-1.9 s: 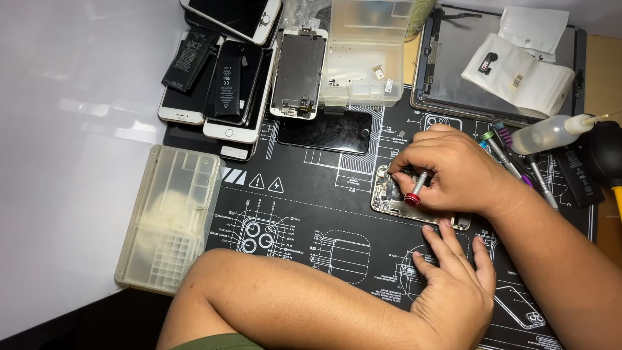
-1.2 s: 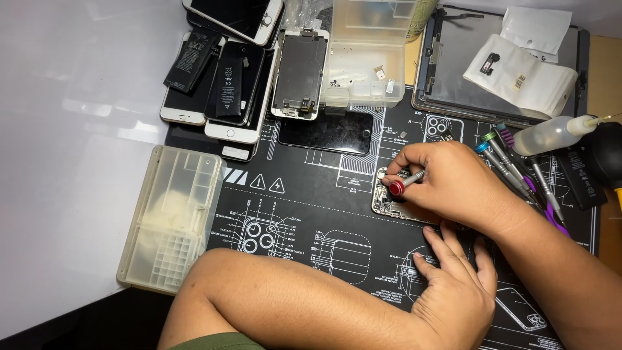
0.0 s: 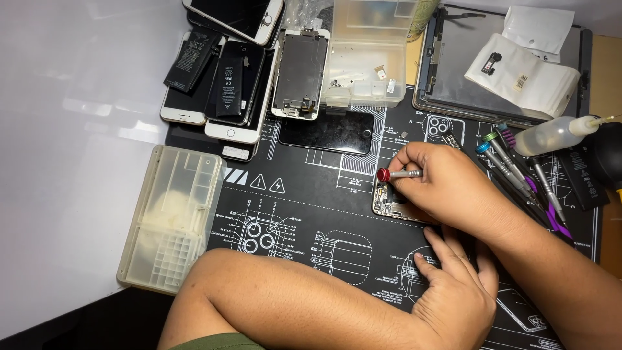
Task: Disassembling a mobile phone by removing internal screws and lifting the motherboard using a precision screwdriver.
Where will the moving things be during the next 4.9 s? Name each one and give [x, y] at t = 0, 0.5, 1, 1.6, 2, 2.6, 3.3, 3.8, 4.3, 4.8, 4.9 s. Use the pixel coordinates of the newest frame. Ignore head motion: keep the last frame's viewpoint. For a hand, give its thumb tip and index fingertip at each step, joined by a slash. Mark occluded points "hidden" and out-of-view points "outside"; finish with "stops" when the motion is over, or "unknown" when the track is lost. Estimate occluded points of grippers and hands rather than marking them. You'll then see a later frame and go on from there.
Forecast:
red-capped precision screwdriver: [404, 174] [411, 171] [406, 177] [401, 177] [405, 171] [407, 188] [404, 174] [408, 168] [416, 174] stops
opened phone housing with motherboard: [410, 202] [410, 202] [410, 202] [410, 202] [410, 202] [410, 202] [422, 206] [425, 206] [426, 205] stops
left hand: [478, 282]/[476, 244] [479, 280]/[478, 244] [476, 284]/[471, 250] [474, 286]/[471, 255] [477, 281]/[475, 245] [478, 279]/[481, 242] [472, 274]/[466, 235] stops
right hand: [399, 181]/[392, 182] [404, 179]/[390, 181] [402, 182]/[393, 182] [404, 183]/[392, 183] [404, 179]/[394, 178] [395, 182]/[385, 181] [411, 175]/[394, 172] [412, 173]/[398, 170] [400, 177]/[387, 165] [405, 173]/[397, 173] [401, 174]/[399, 173]

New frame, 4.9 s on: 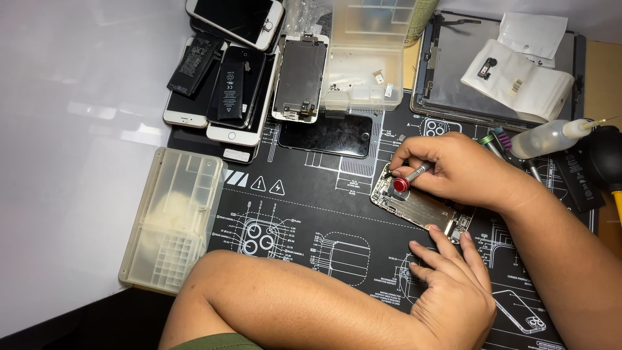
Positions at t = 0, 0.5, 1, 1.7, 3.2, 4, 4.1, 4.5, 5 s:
red-capped precision screwdriver: [416, 173] [479, 123] [416, 132] [455, 122] [443, 146] [504, 128] [498, 138] [487, 145] [479, 154]
opened phone housing with motherboard: [422, 202] [421, 202] [418, 201] [417, 201] [437, 212] [440, 210] [439, 210] [431, 206] [425, 199]
left hand: [468, 273]/[464, 233] [480, 274]/[465, 233] [468, 268]/[464, 231] [473, 263]/[458, 229] [372, 214]/[393, 142] [393, 204]/[397, 141] [393, 205]/[395, 140] [394, 205]/[389, 142] [384, 197]/[385, 176]
right hand: [399, 175]/[397, 174] [450, 115]/[450, 111] [418, 123]/[419, 122] [432, 147]/[474, 149] [441, 178]/[467, 163] [500, 114]/[477, 134] [494, 128]/[480, 138] [465, 157]/[548, 104] [463, 164]/[508, 133]

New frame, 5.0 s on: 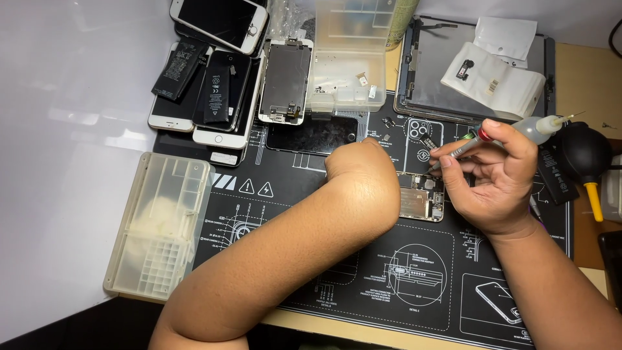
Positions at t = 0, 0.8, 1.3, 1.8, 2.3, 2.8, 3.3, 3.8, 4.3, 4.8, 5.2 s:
red-capped precision screwdriver: [461, 151] [455, 159] [452, 158] [470, 161] [437, 178] [435, 178] [434, 172] [431, 171] [432, 166] [435, 166] [444, 158]
opened phone housing with motherboard: [410, 195] [410, 197] [410, 198] [412, 198] [410, 198] [411, 201] [413, 201] [413, 201] [412, 201] [409, 197] [404, 178]
left hand: [372, 197]/[373, 176] [376, 195]/[373, 171] [375, 197]/[367, 162] [374, 200]/[366, 161] [379, 201]/[364, 157] [381, 203]/[365, 157] [381, 193]/[364, 154] [383, 199]/[365, 156] [375, 198]/[372, 160] [381, 203]/[374, 159] [357, 165]/[380, 126]
right hand: [446, 161]/[487, 130] [435, 167]/[476, 147] [439, 165]/[475, 140] [483, 159]/[461, 141] [436, 186]/[423, 181] [432, 186]/[421, 185] [428, 181]/[424, 187] [434, 181]/[432, 186] [427, 186]/[431, 179] [427, 192]/[425, 179] [426, 178]/[433, 181]

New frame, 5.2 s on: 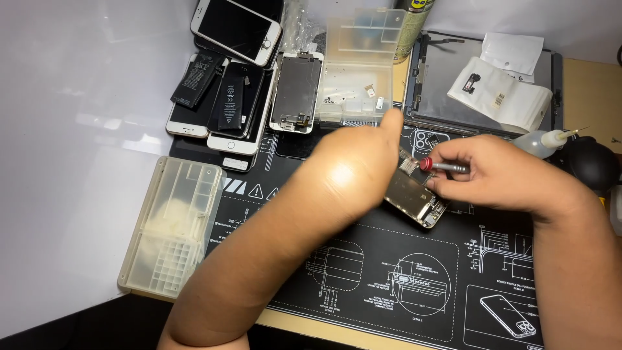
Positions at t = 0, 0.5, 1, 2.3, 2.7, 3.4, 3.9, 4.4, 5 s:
red-capped precision screwdriver: [448, 167] [480, 111] [480, 135] [440, 146] [439, 144] [467, 152] [485, 148] [500, 148] [437, 174]
opened phone housing with motherboard: [408, 186] [439, 81] [419, 86] [429, 95] [430, 97] [414, 87] [415, 101] [425, 162] [390, 205]
left hand: [362, 171]/[386, 135] [424, 89]/[434, 68] [407, 108]/[412, 56] [402, 128]/[417, 77] [402, 129]/[421, 78] [395, 117]/[398, 63] [405, 111]/[379, 56] [427, 99]/[412, 76] [383, 190]/[387, 183]
right hand: [430, 186]/[437, 190] [450, 121]/[447, 116] [445, 121]/[451, 122] [443, 145]/[426, 135] [441, 146]/[429, 135] [446, 123]/[454, 111] [467, 119]/[462, 118] [459, 138]/[451, 140] [420, 183]/[418, 187]

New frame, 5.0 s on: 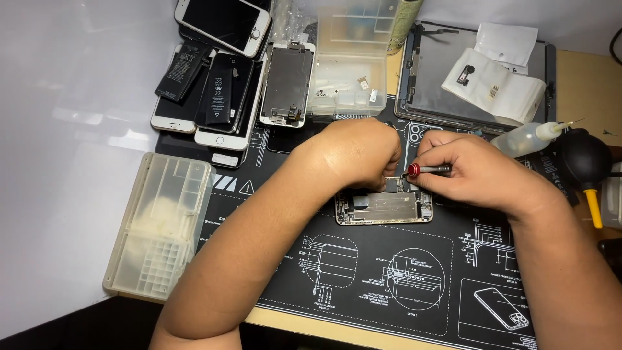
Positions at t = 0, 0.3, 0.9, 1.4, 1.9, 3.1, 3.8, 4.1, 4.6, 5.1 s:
red-capped precision screwdriver: [431, 169] [439, 150] [465, 142] [437, 143] [420, 146] [411, 143] [414, 143] [416, 142] [423, 141] [457, 121]
opened phone housing with motherboard: [384, 201] [382, 200] [380, 197] [376, 190] [375, 190] [376, 190] [375, 190] [375, 190] [375, 191] [374, 196]
left hand: [377, 185]/[381, 179] [371, 183]/[376, 176] [379, 164]/[375, 168] [367, 155]/[367, 162] [367, 164]/[371, 164] [368, 163]/[371, 164] [367, 166]/[370, 166] [367, 166]/[370, 166] [360, 159]/[368, 166] [366, 163]/[367, 171]
right hand: [414, 178]/[413, 183] [418, 152]/[408, 159] [450, 144]/[461, 127] [420, 152]/[459, 118] [406, 150]/[433, 116] [396, 158]/[419, 111] [409, 151]/[427, 111] [415, 148]/[433, 107] [418, 150]/[448, 111] [440, 127]/[455, 115]

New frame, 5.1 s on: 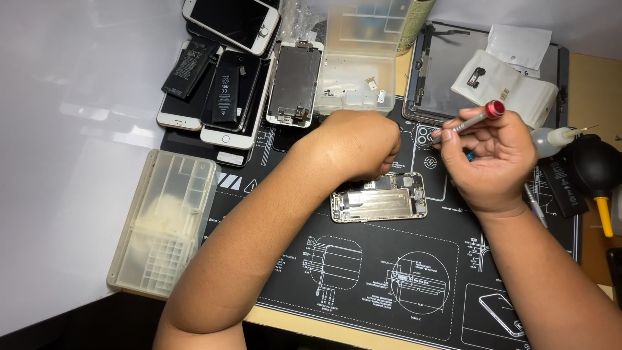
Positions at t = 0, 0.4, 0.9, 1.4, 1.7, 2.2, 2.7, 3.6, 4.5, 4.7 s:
red-capped precision screwdriver: [466, 124] [467, 124] [478, 125] [516, 145] [516, 139] [526, 164] [532, 185] [518, 166] [491, 151] [483, 171]
opened phone housing with motherboard: [379, 198] [379, 200] [379, 200] [379, 200] [379, 200] [379, 200] [379, 200] [379, 200] [413, 197] [414, 200]
flat black pry tool with lettering: hidden [446, 151] [446, 151] [446, 151] [446, 151] hidden hidden [321, 155] [330, 147] [330, 147]
left hand: [372, 164]/[373, 172] [402, 145]/[402, 148] [401, 146]/[398, 147] [410, 140]/[412, 142] [408, 132]/[410, 135] [458, 169]/[449, 173] [421, 155]/[424, 157] [369, 183]/[383, 162] [390, 193]/[405, 155] [393, 189]/[406, 158]
right hand: [448, 130]/[465, 118] [447, 126]/[462, 123] [461, 123]/[473, 122] [505, 137]/[529, 132] [502, 134]/[521, 127] [518, 152]/[518, 146] [522, 169]/[524, 159] [516, 169]/[534, 154] [464, 156]/[545, 111] [455, 179]/[525, 156]

